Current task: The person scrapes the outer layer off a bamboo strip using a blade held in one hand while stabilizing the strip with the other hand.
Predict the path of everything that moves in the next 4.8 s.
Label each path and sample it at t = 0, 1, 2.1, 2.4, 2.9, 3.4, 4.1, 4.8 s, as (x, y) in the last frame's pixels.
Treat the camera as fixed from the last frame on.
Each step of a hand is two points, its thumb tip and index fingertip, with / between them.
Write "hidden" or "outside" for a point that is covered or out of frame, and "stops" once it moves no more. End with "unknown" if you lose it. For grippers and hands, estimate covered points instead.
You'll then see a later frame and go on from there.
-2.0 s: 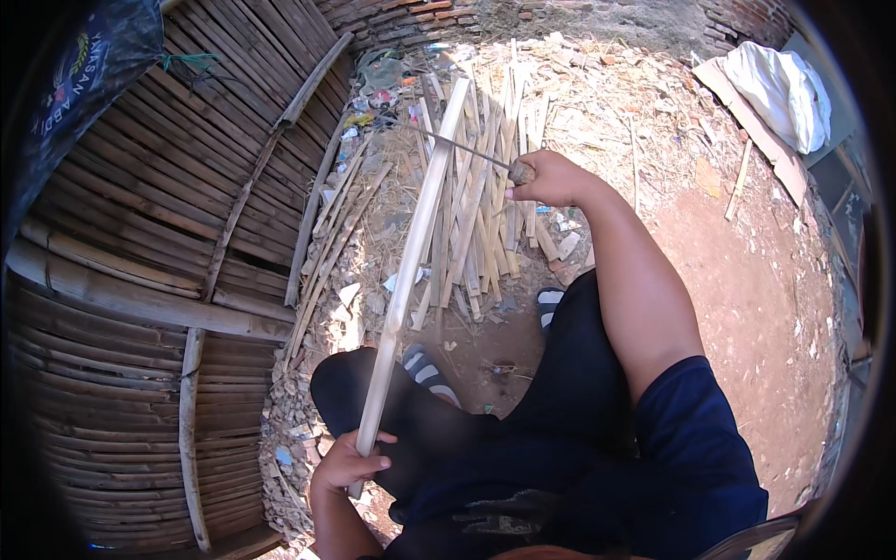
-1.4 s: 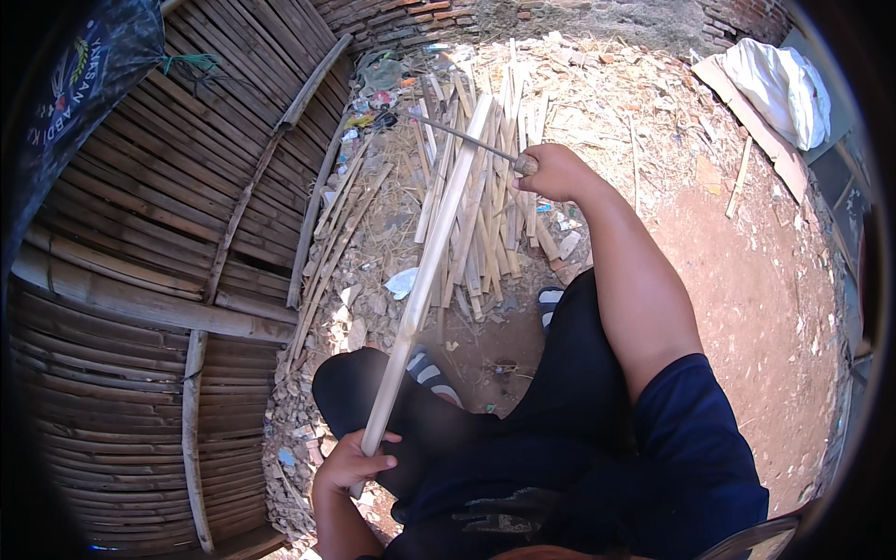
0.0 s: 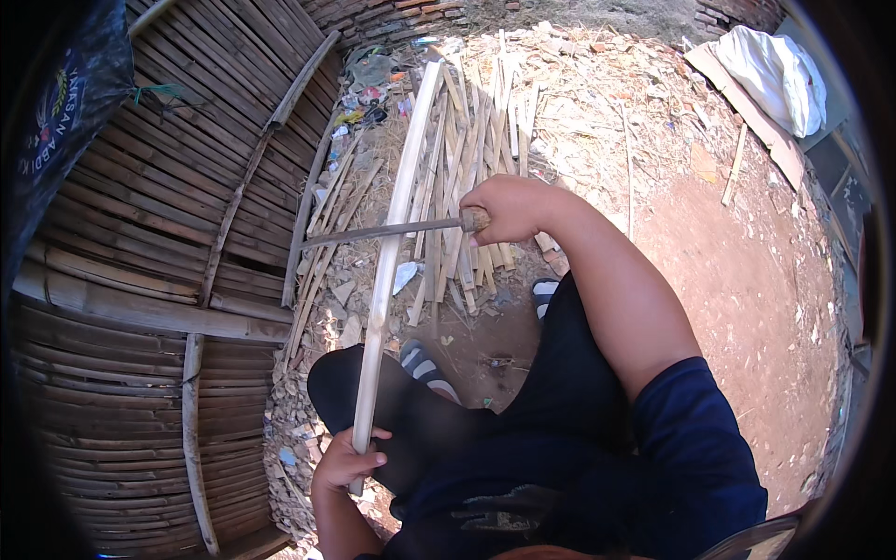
long pale bamboo strip: (386, 265) (403, 279) (401, 271) (396, 268) (395, 273) (398, 275) (396, 267) (395, 265)
wooden-handled machete: (398, 228) (450, 130) (399, 200) (402, 205) (436, 145) (460, 132) (443, 121) (432, 141)
right hand: (478, 248)/(467, 216) (500, 182)/(506, 157) (483, 223)/(473, 199) (483, 226)/(478, 195) (490, 193)/(493, 164) (492, 185)/(498, 161) (497, 176)/(502, 153) (493, 191)/(496, 160)

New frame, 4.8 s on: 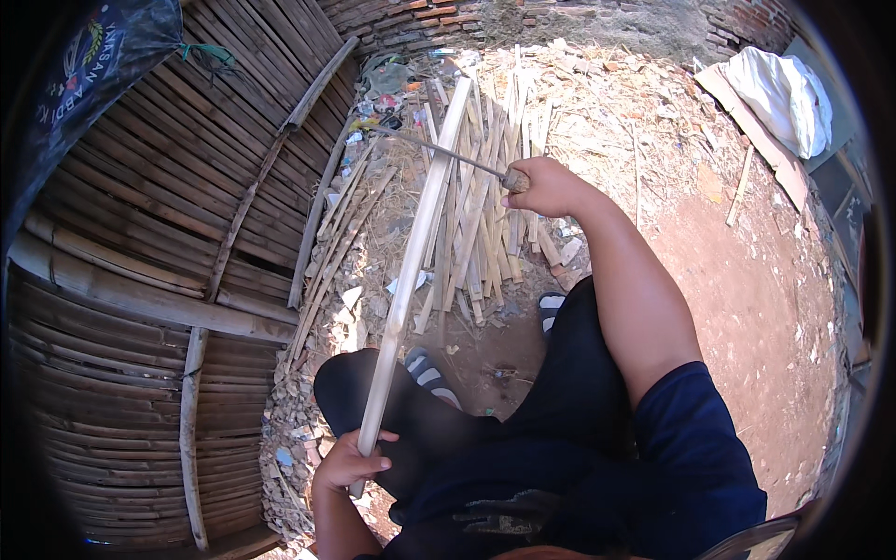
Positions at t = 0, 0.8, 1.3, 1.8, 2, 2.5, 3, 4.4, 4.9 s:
long pale bamboo strip: (409, 273) (399, 272) (397, 274) (404, 278) (375, 268) (406, 274) (403, 280) (412, 278) (407, 285)
wooden-handled machete: (451, 154) (398, 295) (422, 188) (457, 138) (401, 233) (450, 141) (449, 147) (471, 149) (471, 151)
right hand: (508, 205)/(511, 175) (482, 297)/(466, 267) (490, 230)/(490, 203) (507, 183)/(514, 165) (484, 249)/(475, 225) (508, 190)/(510, 171) (504, 198)/(507, 178) (500, 205)/(506, 180) (500, 198)/(512, 190)

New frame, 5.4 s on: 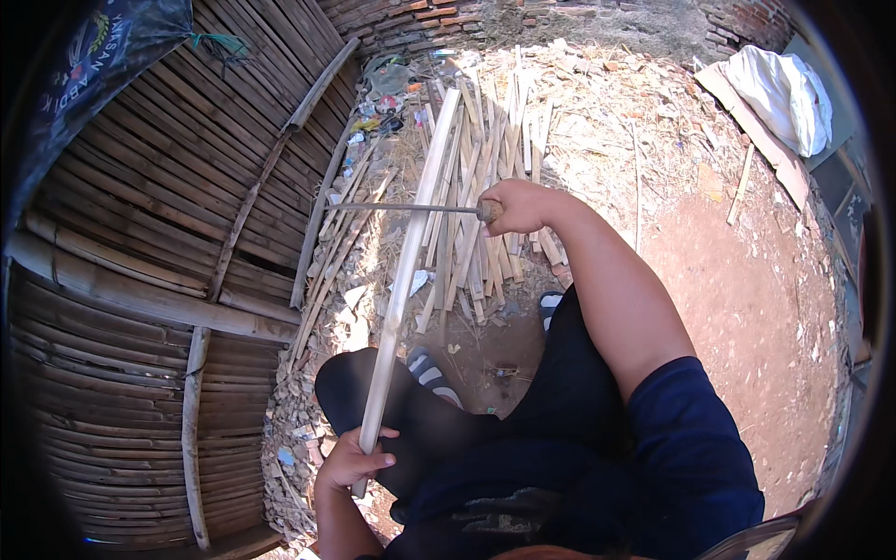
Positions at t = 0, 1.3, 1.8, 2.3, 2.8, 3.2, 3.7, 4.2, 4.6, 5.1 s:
long pale bamboo strip: (403, 277) (414, 281) (415, 277) (409, 276) (382, 271) (411, 282) (412, 275) (412, 271) (392, 270) (400, 280)
wooden-handled machete: (414, 207) (480, 142) (410, 257) (403, 324) (406, 253) (462, 148) (413, 218) (402, 323) (430, 158) (442, 152)
right hand: (490, 236)/(485, 214) (516, 192)/(521, 170) (493, 256)/(476, 234) (483, 289)/(467, 271) (488, 260)/(481, 237) (505, 199)/(510, 176) (492, 243)/(489, 223) (473, 290)/(464, 267) (497, 196)/(496, 179) (495, 197)/(499, 182)

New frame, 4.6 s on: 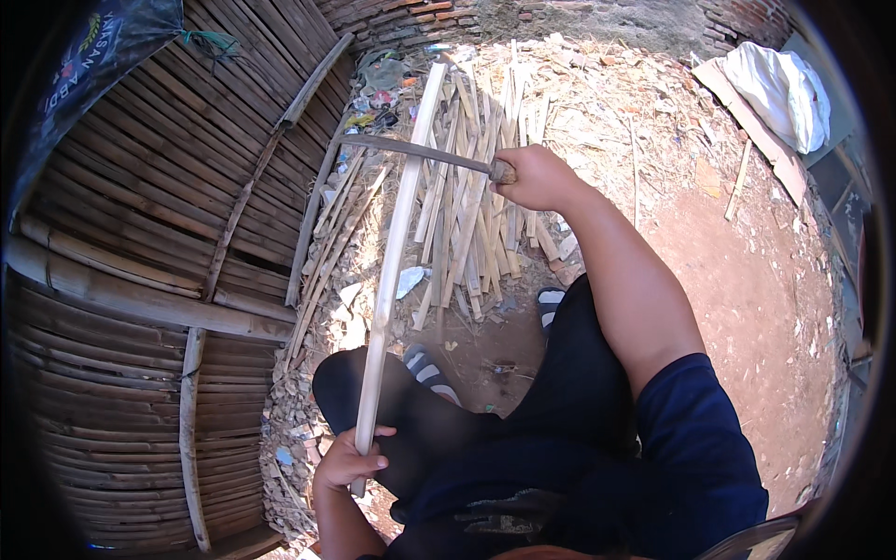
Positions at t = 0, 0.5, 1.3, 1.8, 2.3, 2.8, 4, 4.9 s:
long pale bamboo strip: (391, 266) (398, 277) (395, 272) (413, 275) (398, 275) (411, 270) (411, 269) (410, 278)
wooden-handled machete: (430, 153) (442, 146) (404, 217) (449, 155) (439, 164) (404, 285) (393, 311) (460, 145)
right hand: (498, 192)/(497, 174) (496, 192)/(500, 177) (478, 239)/(477, 213) (506, 202)/(510, 175) (501, 209)/(500, 189) (483, 275)/(469, 250) (474, 289)/(463, 266) (496, 200)/(503, 181)

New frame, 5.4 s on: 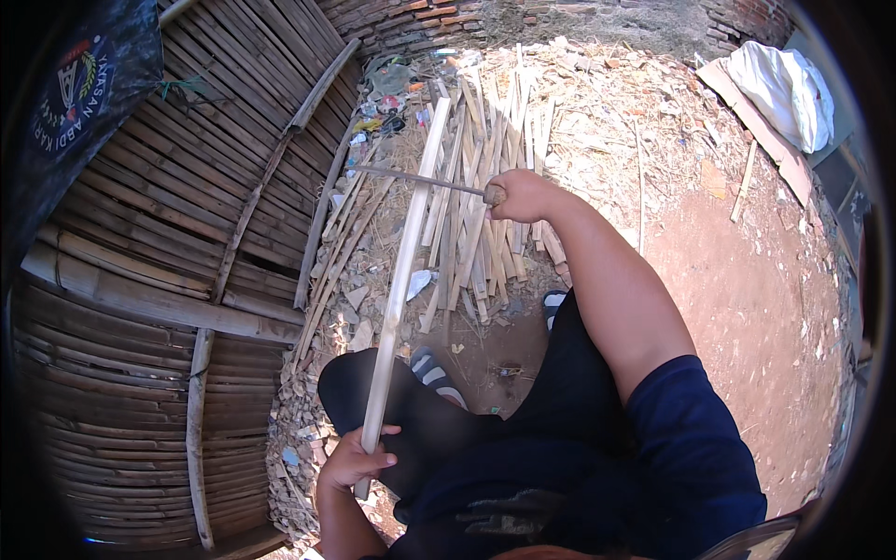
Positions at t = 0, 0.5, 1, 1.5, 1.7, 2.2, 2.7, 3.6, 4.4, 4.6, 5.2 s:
long pale bamboo strip: (399, 284) (402, 274) (404, 276) (401, 276) (417, 280) (405, 276) (409, 277) (419, 282) (411, 283) (409, 281) (416, 285)
wooden-handled machete: (431, 181) (402, 311) (402, 292) (409, 226) (401, 332) (402, 262) (446, 166) (404, 322) (410, 225) (450, 161) (463, 149)
right hand: (492, 221)/(492, 198) (475, 291)/(462, 270) (477, 281)/(470, 259) (483, 248)/(477, 222) (470, 301)/(457, 278) (478, 273)/(472, 245) (507, 209)/(509, 181) (479, 304)/(469, 281) (488, 243)/(482, 216) (501, 206)/(506, 179) (509, 199)/(515, 175)

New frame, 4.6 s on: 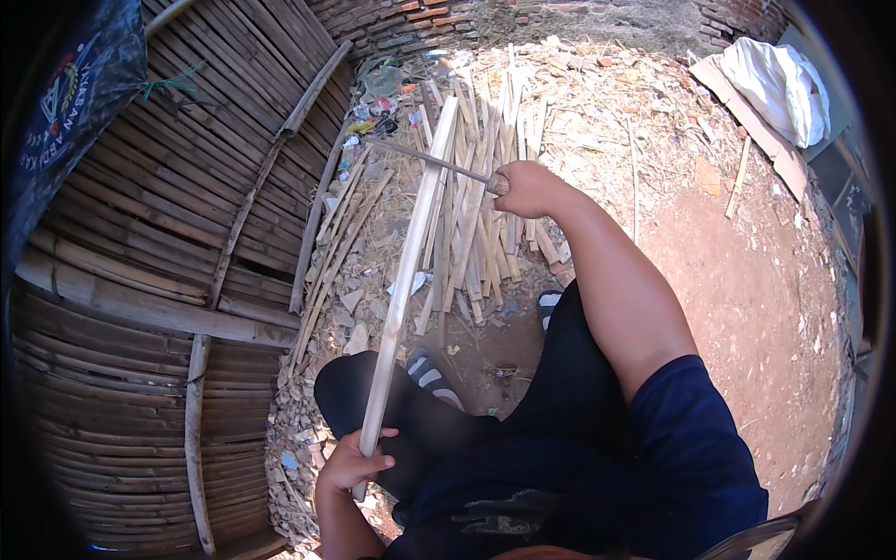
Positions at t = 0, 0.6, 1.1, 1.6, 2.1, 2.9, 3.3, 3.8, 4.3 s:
wooden-handled machete: (442, 164) (455, 151) (415, 208) (394, 329) (406, 261) (398, 328) (422, 192) (444, 163) (399, 304)
right hand: (494, 208)/(498, 181) (501, 200)/(507, 176) (485, 234)/(483, 212) (468, 310)/(457, 283) (484, 274)/(473, 245) (468, 313)/(459, 287) (490, 226)/(492, 202) (501, 208)/(502, 182) (474, 290)/(462, 270)

